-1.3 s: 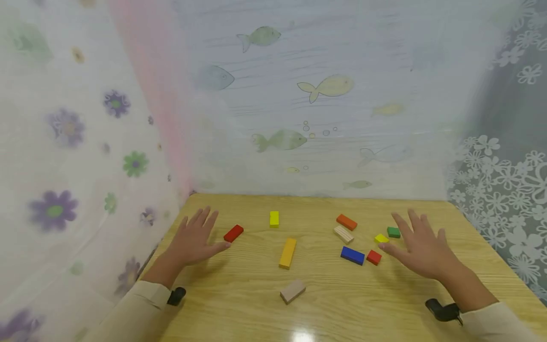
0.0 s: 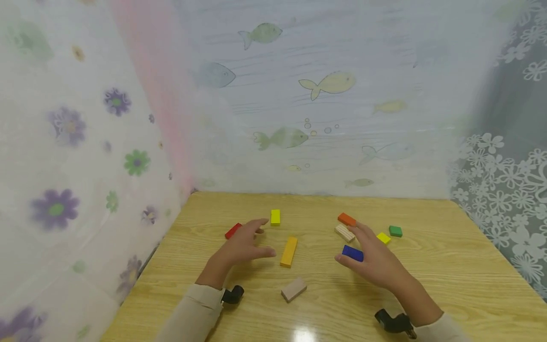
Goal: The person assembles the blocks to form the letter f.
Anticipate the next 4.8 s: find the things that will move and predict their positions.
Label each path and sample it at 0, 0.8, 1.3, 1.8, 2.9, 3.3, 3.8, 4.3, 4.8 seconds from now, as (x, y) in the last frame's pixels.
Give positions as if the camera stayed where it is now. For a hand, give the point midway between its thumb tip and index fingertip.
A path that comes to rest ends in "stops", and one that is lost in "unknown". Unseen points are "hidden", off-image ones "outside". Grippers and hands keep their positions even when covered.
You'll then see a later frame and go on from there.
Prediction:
long orange-yellow block: (289, 251) (289, 251) (291, 252) (292, 253) (295, 254) (294, 254) (295, 256) (301, 262) (304, 264)
tan wooden block: (294, 289) (294, 289) (294, 289) (294, 289) (295, 287) (296, 287) (298, 289) (302, 297) (303, 298)
left hand: (269, 235) (284, 240) (286, 243) (289, 247) (291, 251) (290, 254) (290, 257) (296, 263) (299, 265)
right hand: (339, 240) (307, 261) (298, 279) (295, 290) (295, 294) (296, 293) (299, 293) (302, 299) (304, 303)

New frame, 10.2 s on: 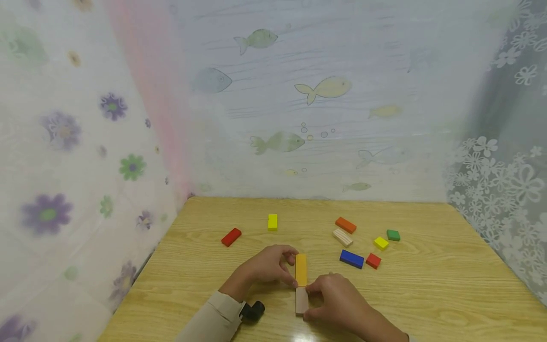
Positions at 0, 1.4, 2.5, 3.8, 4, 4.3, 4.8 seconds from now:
left hand: (296, 269) (296, 269) (296, 269) (272, 226) stops
right hand: (301, 305) (301, 304) (299, 291) stops

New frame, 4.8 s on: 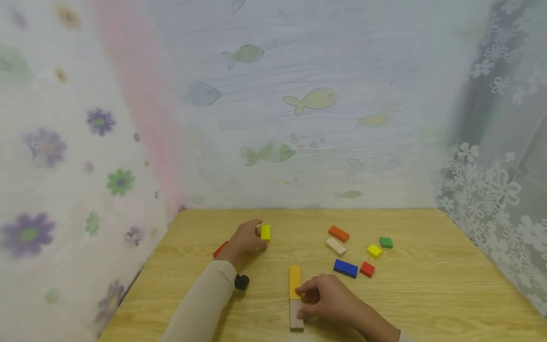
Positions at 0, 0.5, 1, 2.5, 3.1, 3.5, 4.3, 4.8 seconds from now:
bright yellow rectangular block: (266, 233) (267, 234) (267, 234) (284, 244) (290, 250) (291, 252) stops
left hand: (263, 232) (263, 233) (264, 235) (280, 246) (286, 251) stops

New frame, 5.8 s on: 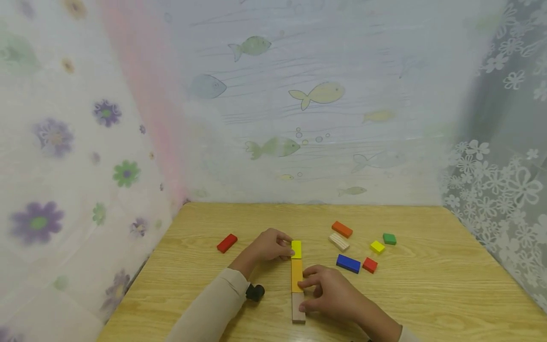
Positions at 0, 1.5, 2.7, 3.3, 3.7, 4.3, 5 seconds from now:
left hand: (292, 247) (292, 249) (295, 260) stops
right hand: (295, 296) (295, 296) (295, 296) (295, 297) (294, 295) (298, 271) (326, 232)

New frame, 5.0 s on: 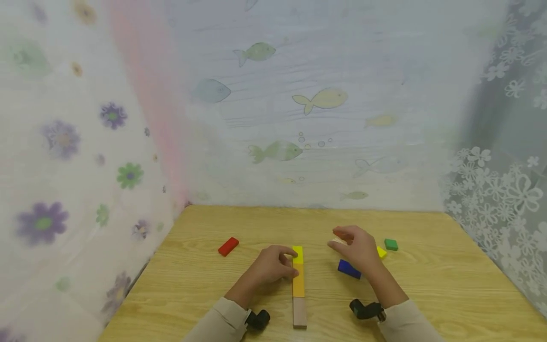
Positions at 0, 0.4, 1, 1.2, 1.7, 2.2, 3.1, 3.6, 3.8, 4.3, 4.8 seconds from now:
pale striped wooden block: (341, 246) (341, 246) (340, 245) (340, 245) (340, 246) (340, 245) (334, 240) (325, 241) (322, 241) (315, 249) (314, 252)
right hand: (328, 236) (337, 242) (339, 248) (339, 249) (340, 249) (340, 249) (334, 241) (327, 241) (323, 242) (318, 248) (315, 252)

